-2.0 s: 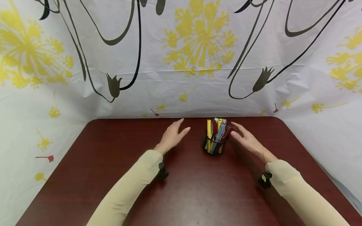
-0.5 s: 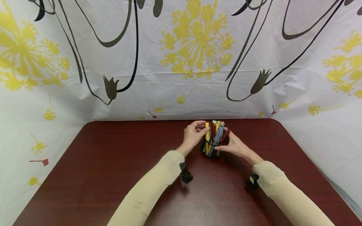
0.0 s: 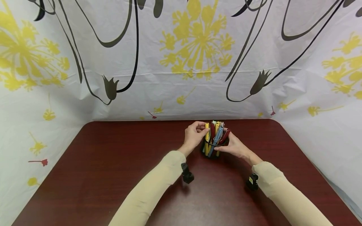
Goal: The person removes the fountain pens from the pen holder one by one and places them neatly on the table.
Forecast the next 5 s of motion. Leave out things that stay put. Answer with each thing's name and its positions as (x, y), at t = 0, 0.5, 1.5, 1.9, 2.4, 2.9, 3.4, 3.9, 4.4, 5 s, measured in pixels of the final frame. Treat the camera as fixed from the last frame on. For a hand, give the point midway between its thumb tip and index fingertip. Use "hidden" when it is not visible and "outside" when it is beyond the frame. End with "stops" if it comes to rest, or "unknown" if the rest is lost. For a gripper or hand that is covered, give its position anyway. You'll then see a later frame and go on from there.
yellow fountain pen: (208, 137) (207, 138) (200, 125) (187, 127) (175, 142) (171, 149) (170, 150) (167, 152) stops
left hand: (211, 127) (211, 127) (197, 111) (185, 114) (177, 128) (174, 134) (174, 137) (172, 140) (171, 140) (169, 139)

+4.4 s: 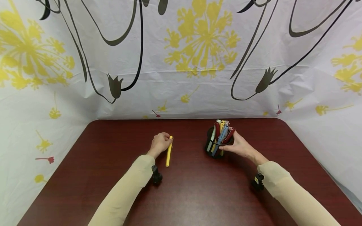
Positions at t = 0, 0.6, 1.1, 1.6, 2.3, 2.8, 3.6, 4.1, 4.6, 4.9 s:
left hand: (175, 139) (173, 138) (173, 138) (173, 136) (192, 129) (213, 126) (221, 125) stops

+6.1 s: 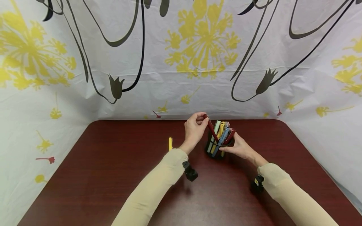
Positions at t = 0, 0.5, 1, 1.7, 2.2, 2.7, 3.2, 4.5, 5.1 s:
dark red fountain pen: (213, 131) (207, 124) (192, 123) (163, 140) (161, 149) (163, 151) (161, 152) (159, 153) (157, 153)
left hand: (211, 115) (201, 110) (184, 108) (164, 122) (165, 132) (167, 135) (166, 137) (164, 139) (163, 139)

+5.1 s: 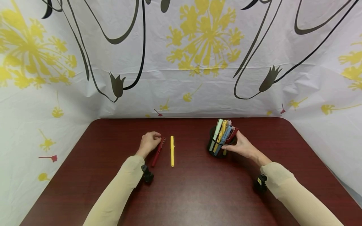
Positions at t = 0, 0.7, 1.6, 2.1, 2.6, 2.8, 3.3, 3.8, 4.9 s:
light blue fountain pen: (223, 139) (223, 139) (223, 139) (223, 139) (223, 139) (223, 139) (224, 141) (226, 134) (217, 129)
left hand: (164, 137) (165, 139) (173, 131) (209, 130) (228, 128) (232, 127) (233, 128) (234, 128) (219, 114)

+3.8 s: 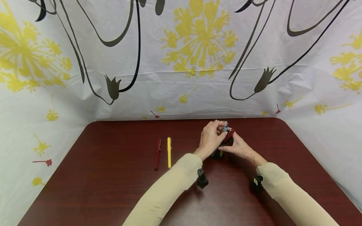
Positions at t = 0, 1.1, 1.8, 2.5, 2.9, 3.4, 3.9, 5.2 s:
light blue fountain pen: (222, 134) (213, 129) (185, 121) (152, 132) (142, 140) (140, 149) (143, 152) (144, 155)
left hand: (230, 129) (215, 115) (183, 105) (153, 116) (146, 124) (147, 132) (151, 136) (153, 141)

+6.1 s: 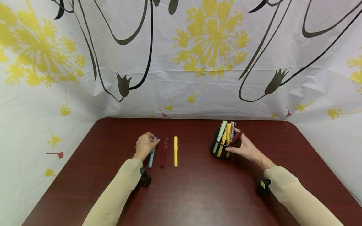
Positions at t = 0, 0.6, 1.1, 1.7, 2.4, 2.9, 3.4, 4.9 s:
left hand: (160, 139) (160, 138) (159, 138) (160, 139) (161, 134) (190, 130) (225, 133) (246, 134)

